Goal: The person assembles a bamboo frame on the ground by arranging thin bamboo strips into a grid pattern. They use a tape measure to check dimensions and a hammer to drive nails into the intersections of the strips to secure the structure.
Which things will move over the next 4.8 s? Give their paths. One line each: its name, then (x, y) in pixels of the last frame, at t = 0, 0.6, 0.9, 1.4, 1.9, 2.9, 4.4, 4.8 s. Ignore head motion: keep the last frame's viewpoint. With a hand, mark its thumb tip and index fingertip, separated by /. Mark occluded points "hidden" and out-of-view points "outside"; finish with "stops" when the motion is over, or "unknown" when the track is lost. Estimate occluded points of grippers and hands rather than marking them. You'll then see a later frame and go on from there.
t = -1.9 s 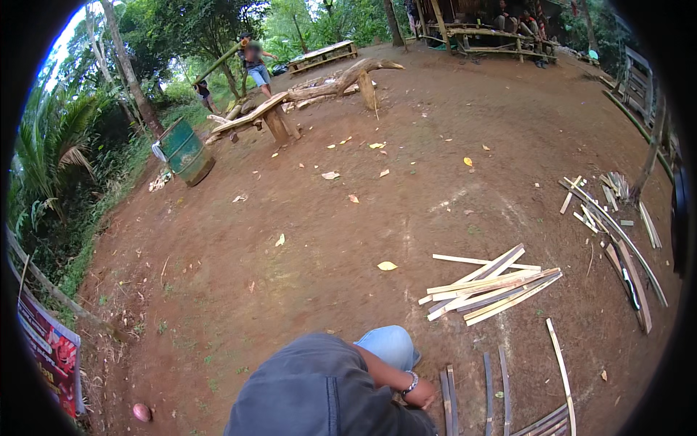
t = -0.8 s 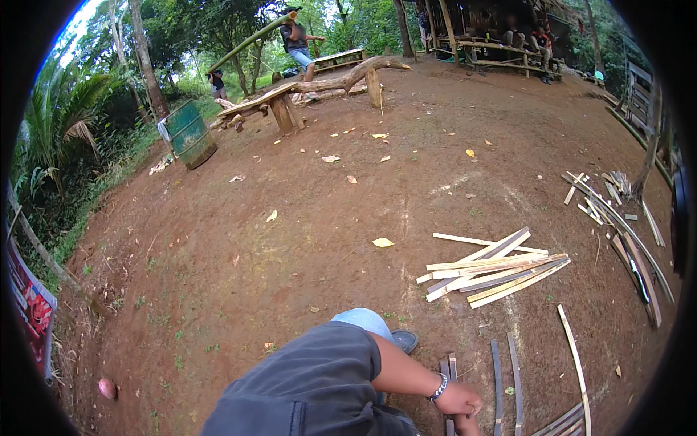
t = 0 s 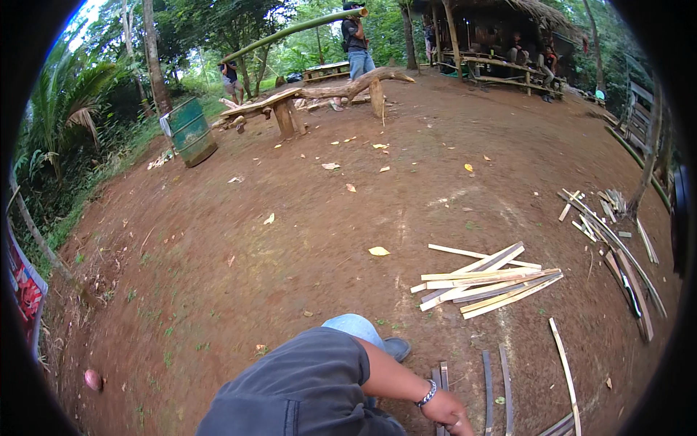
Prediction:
left hand: (454, 426)/(449, 426) (433, 428)/(428, 419) (426, 429)/(426, 420) (456, 402)/(456, 396) (456, 397)/(453, 391) (468, 399)/(460, 395) (477, 400)/(472, 402) (477, 397)/(473, 396)
right hand: (439, 412)/(435, 409) (431, 413)/(430, 412) (429, 410)/(428, 408) (443, 399)/(443, 399) (455, 396)/(461, 395) (464, 395)/(469, 393) (471, 396)/(481, 391) (473, 394)/(476, 391)

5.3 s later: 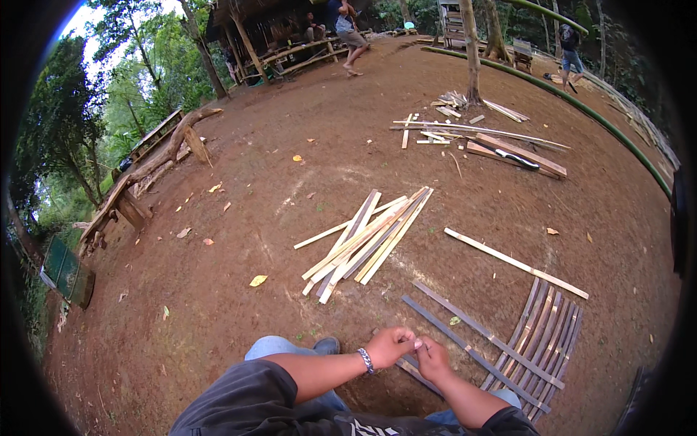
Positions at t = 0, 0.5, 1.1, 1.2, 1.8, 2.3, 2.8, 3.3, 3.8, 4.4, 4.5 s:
mottled tan bamboo strip: hidden (352, 251) (352, 251) (352, 251) (352, 251) (352, 251) (345, 250) (329, 239) (353, 246) stops
left hand: (418, 344)/(414, 346) (422, 359)/(421, 361) (400, 397)/(398, 393) (394, 396)/(396, 387) (328, 325)/(324, 319) (328, 306)/(321, 305) (323, 303)/(315, 304) (287, 274)/(283, 272) (315, 287)/(310, 285) (332, 273)/(326, 268) (333, 274)/(327, 269)
right hand: (415, 343)/(412, 345) (428, 334)/(404, 342) (392, 358)/(395, 356) (389, 357)/(392, 354) (428, 327)/(428, 326) (462, 409)/(469, 409) (446, 413)/(453, 413) (450, 412)/(458, 413) (448, 418)/(455, 418) (440, 422)/(447, 422) (440, 424)/(447, 424)

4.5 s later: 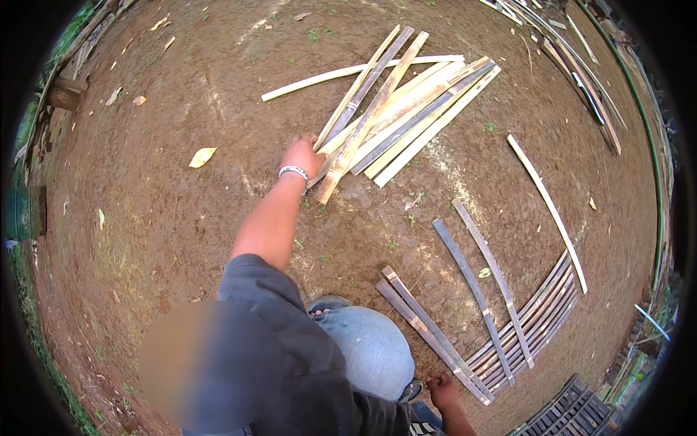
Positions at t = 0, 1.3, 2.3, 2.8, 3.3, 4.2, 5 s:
wide bamboo strip, grey with pale underside: (391, 111) (391, 111) (391, 111) (391, 111) (402, 113) (388, 112) (466, 219)
narrow pale bamboo strip: (347, 96) (342, 92) (334, 98) (328, 99) stops
left hand: (324, 152)/(314, 140) (309, 153)/(304, 146) (296, 155)/(289, 150) (343, 163)/(344, 147) (342, 173)/(338, 159) (317, 165)/(314, 161) (385, 263)/(386, 260)
right hand: (427, 381)/(432, 379) (422, 371)/(425, 371) (419, 374)/(424, 372) (419, 371)/(424, 367) (418, 370)/(424, 368) (420, 370)/(426, 368) (404, 367)/(408, 366)

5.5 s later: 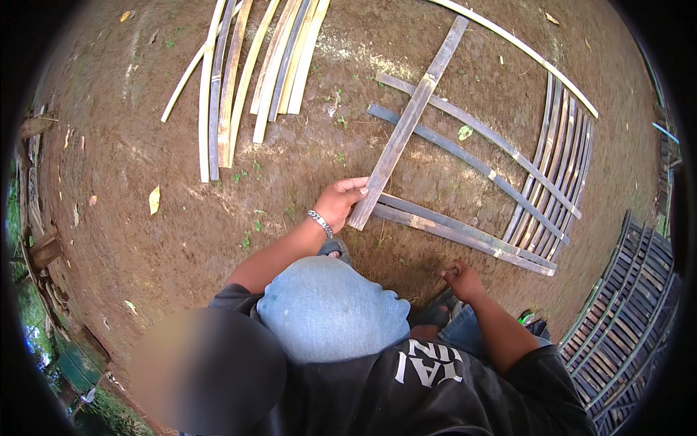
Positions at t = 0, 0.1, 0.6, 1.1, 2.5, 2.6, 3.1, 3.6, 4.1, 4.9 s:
wide bamboo strip, grey with pale underside: (411, 116) (411, 118) (415, 118) (385, 92) (358, 106) (359, 106) (358, 106) (352, 115) (356, 112) (380, 107)
left hand: (366, 191)/(373, 182) (367, 192)/(375, 184) (373, 197)/(379, 189) (351, 188)/(346, 188) (331, 198)/(329, 185) (330, 199)/(327, 185) (328, 200)/(327, 187) (328, 196)/(327, 181) (334, 194)/(338, 177) (346, 196)/(351, 182)
right hand: (442, 275)/(448, 271) (441, 275)/(447, 271) (436, 276)/(443, 271) (438, 271)/(444, 267) (420, 234)/(418, 215) (420, 236)/(418, 218) (422, 238)/(419, 223) (424, 235)/(420, 207) (425, 238)/(423, 208) (429, 208)/(431, 181)

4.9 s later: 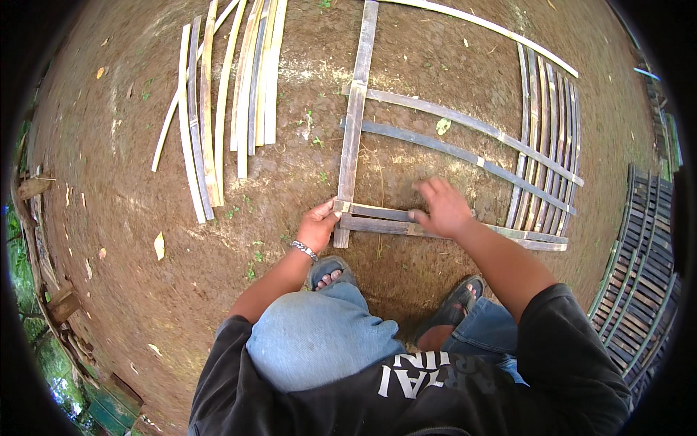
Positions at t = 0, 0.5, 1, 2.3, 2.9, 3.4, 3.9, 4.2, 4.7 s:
blue-grey bamboo strip: (468, 157) (468, 157) (472, 158) (455, 149) stops
light grey bamboo strip: (479, 125) (479, 125) (479, 125) (472, 110) (471, 104) stops
left hand: (339, 213)/(342, 198) (335, 219)/(335, 203) (337, 221)/(336, 207) (342, 215)/(343, 200) (344, 224)/(326, 192) (353, 233)/(327, 195) (355, 227)/(332, 189) (351, 235)/(325, 197) (353, 233)/(329, 195)
right hand: (423, 209)/(420, 182) (431, 147)/(425, 132) (434, 156)/(434, 136) (438, 109)/(438, 91) (391, 235)/(384, 209) (391, 230)/(383, 198) (392, 226)/(385, 197) (392, 228)/(386, 199) (396, 221)/(390, 199)

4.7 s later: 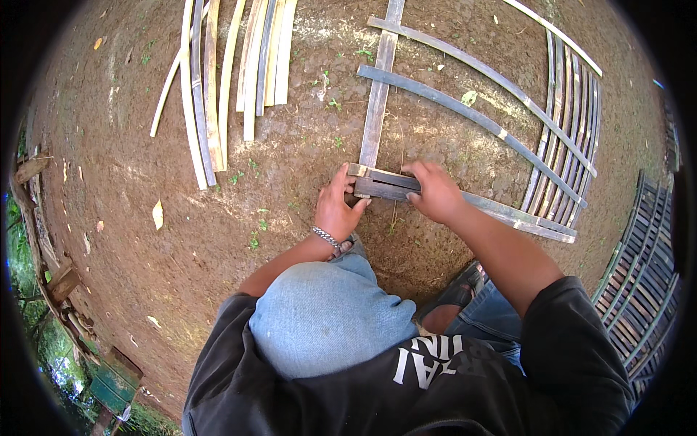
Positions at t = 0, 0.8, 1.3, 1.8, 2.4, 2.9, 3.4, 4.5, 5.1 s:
wide bamboo strip, grey with pale underside: (380, 82) (380, 82) (380, 82) (387, 57) (396, 67) (394, 69) (397, 71) stops
grey-brown bamboo strip: (470, 207) (469, 209) (469, 210) (477, 210) (427, 198) (420, 198) (419, 199) (470, 213) (481, 216)
dark grey bamboo strip with tan tip: (470, 198) (469, 197) (467, 198) (401, 177) stops
left hand: (365, 204)/(342, 162) (369, 199)/(355, 166) (371, 200)/(360, 173) (369, 199)/(364, 182) (369, 202)/(365, 182) (366, 203)/(364, 182) (366, 201)/(362, 182) (370, 226)/(371, 210) (344, 222)/(339, 208)
right hand: (412, 194)/(407, 170) (416, 202)/(413, 191) (408, 198)/(409, 182) (370, 126)/(399, 113) (384, 129)/(411, 114) (380, 126)/(407, 115) (384, 126)/(410, 117) (454, 232)/(463, 213) (503, 324)/(514, 315)

